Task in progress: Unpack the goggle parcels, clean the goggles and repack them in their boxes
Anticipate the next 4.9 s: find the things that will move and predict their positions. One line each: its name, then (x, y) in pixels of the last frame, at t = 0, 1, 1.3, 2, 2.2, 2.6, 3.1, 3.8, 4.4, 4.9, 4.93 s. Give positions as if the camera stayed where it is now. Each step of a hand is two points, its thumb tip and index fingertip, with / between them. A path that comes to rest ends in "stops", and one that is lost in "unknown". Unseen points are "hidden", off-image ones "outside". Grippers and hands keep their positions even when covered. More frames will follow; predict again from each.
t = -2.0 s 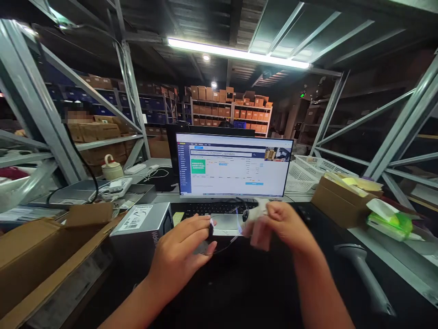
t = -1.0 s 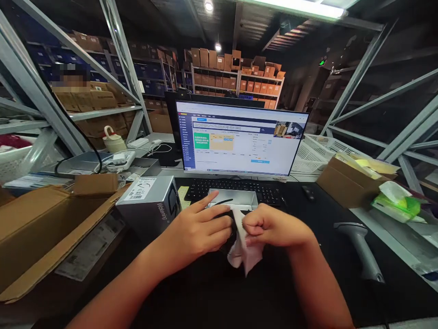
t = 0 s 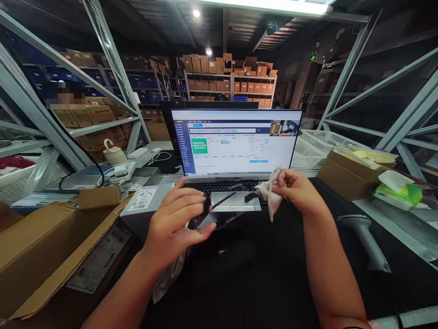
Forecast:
black-framed clear goggles: (231, 207) (226, 199) (251, 196) (228, 196) (259, 190) (290, 200) (293, 207) (290, 209) (288, 210) (296, 228) (295, 236)
light grey cleaning cloth: (272, 192) (289, 226) stops
grey pouch with blue drawstring: (168, 277) (168, 277) (168, 277) (168, 277) (168, 277) (168, 277) (168, 277) (193, 244) (209, 251) (207, 255) (206, 256)
left hand: (213, 219)/(209, 214) (199, 196)/(221, 205) (223, 215)/(212, 187) (218, 201)/(222, 195) (207, 216)/(207, 217) (226, 219)/(227, 221) (232, 227)/(232, 230) (200, 243)/(200, 247) (201, 273)/(212, 263) (217, 281)/(195, 287) (217, 276)/(197, 282)
right hand: (270, 189)/(282, 188) (234, 214)/(224, 213) (266, 182)/(260, 192) (250, 191)/(252, 186) (283, 188)/(284, 185) (310, 207)/(309, 206) (314, 210)/(314, 210) (310, 213)/(311, 210) (309, 216)/(310, 214) (314, 229)/(315, 227) (314, 233)/(314, 231)

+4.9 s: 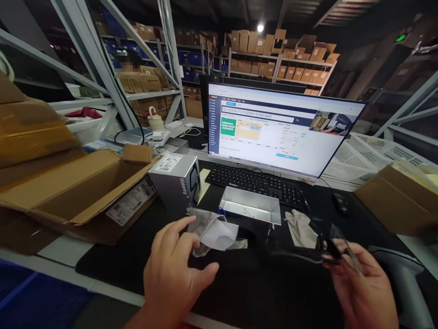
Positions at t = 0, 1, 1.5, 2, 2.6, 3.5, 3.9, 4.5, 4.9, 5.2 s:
black-framed clear goggles: (309, 247) (244, 276) (216, 263) (205, 269) (199, 263) (182, 277) (181, 270) (167, 266) hidden hidden
grey pouch with blue drawstring: (211, 231) (175, 256) (150, 252) (137, 280) (137, 273) (146, 263) (135, 269) (92, 287) (119, 274) (128, 274)
left hand: (216, 254)/(197, 251) (195, 250)/(193, 271) (182, 263)/(180, 282) (196, 242)/(184, 238) (203, 239)/(198, 245) (182, 258)/(178, 281) (160, 281)/(168, 296) (134, 303)/(141, 325) (163, 289)/(163, 301) (162, 259)/(160, 248)
right hand: (335, 252)/(336, 250) (274, 288)/(262, 286) (244, 261)/(238, 261) (232, 262)/(220, 260) (219, 257)/(208, 259) (191, 281)/(186, 291) (196, 268)/(190, 271) (175, 280)/(165, 277) (191, 266)/(187, 276) (197, 267)/(194, 281)

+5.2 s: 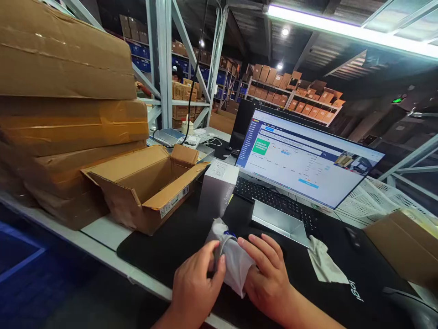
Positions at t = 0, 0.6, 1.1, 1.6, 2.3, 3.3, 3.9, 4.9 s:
grey pouch with blue drawstring: (231, 255) (253, 251) (275, 245) (269, 239) (268, 246) (273, 236) (271, 232) (270, 229)
left hand: (219, 254)/(215, 243) (259, 318)/(254, 305) (274, 293)/(267, 288) (270, 300)/(262, 326) (237, 317)/(231, 321) (292, 265)/(289, 283) (283, 276)/(286, 263) (280, 261)/(286, 262)
right hand: (251, 267)/(247, 280) (275, 264)/(269, 264) (293, 258)/(288, 260) (291, 255)/(285, 254) (315, 248)/(312, 258) (296, 277)/(296, 275) (294, 269)/(293, 272) (294, 264)/(292, 260)

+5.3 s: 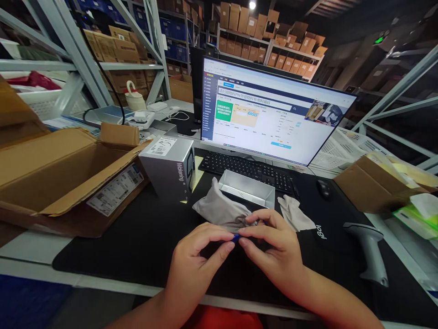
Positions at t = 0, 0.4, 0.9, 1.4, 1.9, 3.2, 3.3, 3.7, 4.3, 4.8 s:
left hand: (231, 241)/(236, 241) (227, 238)/(232, 234) (227, 234)/(233, 235) (228, 236)/(233, 238) (226, 239)/(231, 243) (225, 237)/(232, 234) (226, 237)/(232, 238) (220, 237)/(228, 237) (213, 270)/(235, 255) (241, 248)/(239, 245)
right hand: (244, 238)/(239, 234) (239, 237)/(233, 232) (237, 233)/(231, 228) (237, 236)/(233, 230) (236, 240)/(231, 234) (237, 239)/(232, 239) (237, 238)/(232, 240) (239, 246)/(229, 241) (235, 251)/(231, 251) (238, 244)/(236, 246)

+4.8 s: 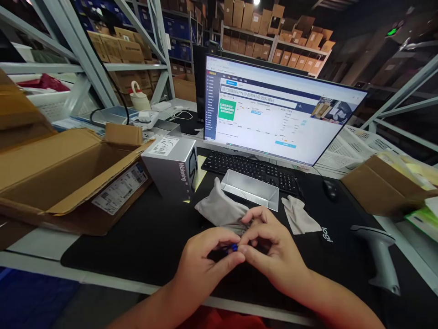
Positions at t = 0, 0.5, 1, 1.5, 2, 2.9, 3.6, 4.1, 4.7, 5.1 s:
left hand: (243, 252)/(240, 249) (233, 246)/(237, 253) (232, 242)/(232, 254) (245, 235)/(251, 240) (246, 238)/(247, 251) (257, 222)/(261, 216) (238, 215)/(246, 217) (230, 215)/(240, 215) (228, 218)/(237, 218) (230, 221)/(238, 221)
right hand: (240, 248)/(237, 250) (259, 228)/(262, 239) (258, 218)/(259, 229) (261, 220)/(257, 226) (256, 221)/(261, 237) (264, 201)/(263, 185) (253, 234)/(247, 215) (248, 220)/(244, 223) (245, 226)/(237, 226) (241, 222)/(236, 212)

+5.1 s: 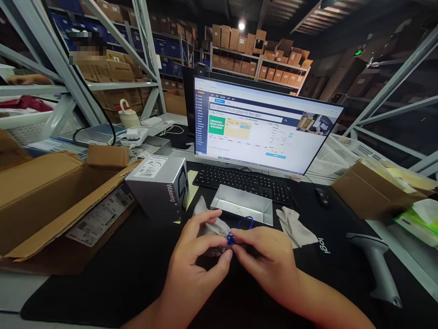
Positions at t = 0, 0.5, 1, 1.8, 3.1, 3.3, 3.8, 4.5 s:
grey pouch with blue drawstring: (211, 227) (214, 225) (214, 223) (213, 219) (218, 224) (217, 220) (212, 218) (207, 221)
left hand: (222, 246)/(231, 246) (221, 242)/(228, 247) (225, 242)/(231, 245) (221, 241)/(229, 241) (215, 241)/(226, 243) (224, 242)/(232, 243) stops
right hand: (234, 246)/(228, 237) (233, 251)/(225, 241) (235, 247)/(227, 238) (232, 247)/(223, 235) (254, 237)/(239, 233) (254, 237)/(240, 235) (249, 244)/(239, 234) (235, 255)/(232, 249)

